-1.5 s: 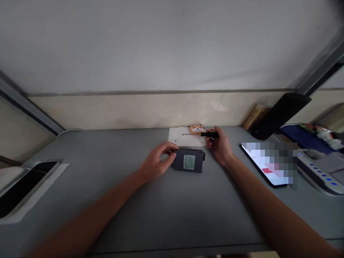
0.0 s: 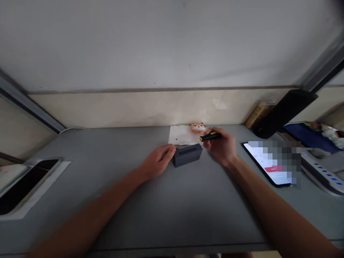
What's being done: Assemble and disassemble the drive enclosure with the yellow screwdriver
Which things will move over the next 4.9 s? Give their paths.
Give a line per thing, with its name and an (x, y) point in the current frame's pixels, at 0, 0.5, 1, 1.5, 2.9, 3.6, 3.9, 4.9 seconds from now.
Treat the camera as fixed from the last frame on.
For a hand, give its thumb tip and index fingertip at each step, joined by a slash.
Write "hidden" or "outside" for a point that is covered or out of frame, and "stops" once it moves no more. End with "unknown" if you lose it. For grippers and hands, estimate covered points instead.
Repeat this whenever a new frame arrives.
yellow and black screwdriver: (206, 138) (202, 141) (203, 141) (201, 136) (213, 137) (214, 137) (215, 137) (229, 145)
dark gray enclosure cover: (188, 156) (187, 156) (187, 156) (187, 155) (180, 153) (181, 152) (185, 156) (187, 156)
left hand: (175, 147)/(174, 157) (169, 150)/(175, 154) (169, 151)/(177, 153) (167, 151)/(175, 154) (178, 157)/(186, 146) (175, 156)/(186, 147) (176, 159)/(190, 149) (174, 150)/(176, 149)
right hand: (211, 128)/(208, 135) (207, 130)/(203, 138) (207, 131)/(204, 137) (205, 127)/(202, 134) (216, 129)/(216, 134) (218, 130)/(218, 133) (218, 129)/(218, 133) (235, 130)/(226, 144)

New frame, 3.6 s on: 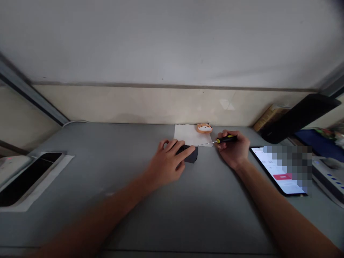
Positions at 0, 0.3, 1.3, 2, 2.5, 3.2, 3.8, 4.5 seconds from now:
yellow and black screwdriver: (223, 140) (223, 140) (241, 150) (220, 164) (214, 168) (224, 162) (228, 153) (231, 146)
dark gray enclosure cover: (187, 153) (191, 157) (192, 157) (192, 157) (192, 157) (194, 158) (194, 156) (189, 157)
left hand: (180, 157)/(193, 149) (182, 160)/(198, 152) (180, 151)/(182, 149) (179, 151)/(182, 150) (179, 151)/(183, 149) (192, 169)/(194, 167) (194, 168)/(193, 169) (181, 137)/(182, 138)
right hand: (227, 133)/(227, 136) (228, 132)/(227, 135) (249, 135)/(237, 149) (224, 148)/(218, 166) (216, 154)/(209, 171) (228, 145)/(223, 162) (239, 136)/(231, 150) (241, 132)/(231, 142)

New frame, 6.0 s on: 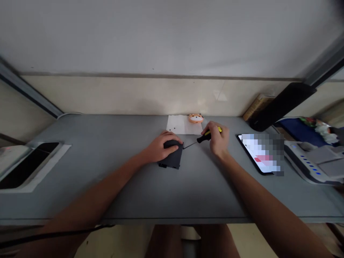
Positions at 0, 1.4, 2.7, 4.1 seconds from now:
yellow and black screwdriver: (204, 138) (213, 132) (217, 135) (214, 135)
dark gray enclosure cover: (171, 155) (171, 152) (178, 150) (204, 146)
left hand: (177, 147)/(182, 146) (173, 128)/(171, 131) (173, 161)/(177, 143) (182, 161)/(182, 140)
right hand: (209, 125)/(204, 136) (223, 117)/(217, 127) (222, 120)/(217, 132) (223, 117)/(214, 131)

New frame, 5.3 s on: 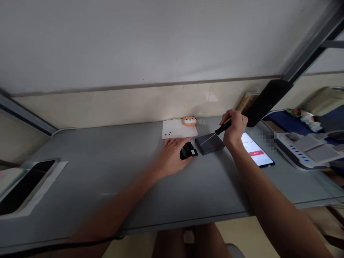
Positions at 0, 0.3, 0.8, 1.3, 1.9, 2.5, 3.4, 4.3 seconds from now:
yellow and black screwdriver: (223, 128) (222, 128) (207, 139) (207, 138) (191, 142) (201, 131) (210, 127) (209, 126)
dark gray enclosure base tray: (185, 151) (185, 151) (177, 150) stops
green circuit board: (188, 150) (187, 151) (175, 137) (189, 173) (187, 171) stops
left hand: (191, 156)/(192, 140) (190, 157)/(193, 140) (181, 143)/(175, 125) (193, 181)/(194, 162) (168, 146)/(169, 150) (172, 144)/(172, 148) (180, 131)/(181, 134) (161, 134)/(162, 140)
right hand: (229, 111)/(222, 124) (228, 112)/(221, 124) (206, 120)/(206, 135) (209, 120)/(207, 134) (191, 125)/(189, 141) (211, 114)/(204, 128) (222, 118)/(213, 123) (219, 118)/(215, 122)

